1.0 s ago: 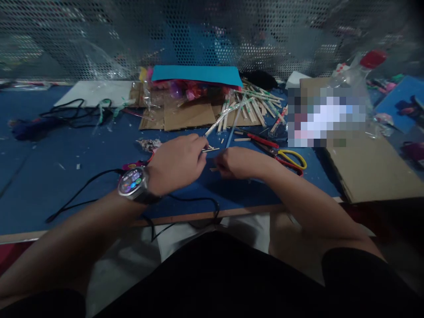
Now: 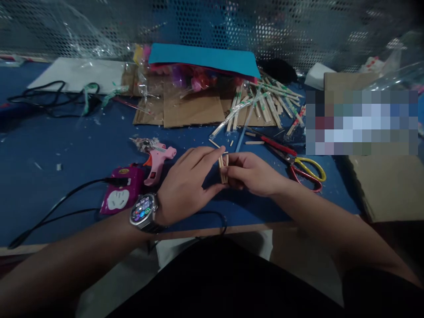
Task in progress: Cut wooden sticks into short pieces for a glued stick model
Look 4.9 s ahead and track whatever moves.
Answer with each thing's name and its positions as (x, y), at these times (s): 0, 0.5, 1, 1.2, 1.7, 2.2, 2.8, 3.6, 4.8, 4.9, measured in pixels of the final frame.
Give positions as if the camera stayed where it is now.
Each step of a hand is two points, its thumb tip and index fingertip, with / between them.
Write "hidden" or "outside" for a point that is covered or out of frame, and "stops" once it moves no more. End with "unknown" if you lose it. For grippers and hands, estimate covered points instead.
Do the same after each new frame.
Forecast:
bundle of short wooden sticks: (224, 169) (226, 174) (228, 176) (227, 178) (228, 178) (228, 180) (240, 223) hidden hidden hidden
pink hot glue gun: (157, 159) (157, 159) (157, 159) (157, 159) (157, 159) (157, 159) (157, 159) (157, 159) (217, 136) (216, 135)
left hand: (223, 179)/(226, 149) (232, 189)/(231, 155) (232, 193)/(236, 157) (232, 192)/(235, 161) (231, 193)/(237, 159) (232, 193)/(236, 161) (242, 229)/(249, 200) (247, 283)/(269, 283) (246, 258)/(262, 239) (244, 255)/(260, 235)
right hand: (213, 175)/(224, 175) (216, 178)/(232, 190) (217, 186)/(214, 189) (216, 188)/(215, 191) (215, 187)/(222, 194) (216, 190)/(220, 195) (218, 156)/(217, 170) (158, 168)/(154, 125) (218, 149)/(229, 105) (214, 148)/(223, 115)

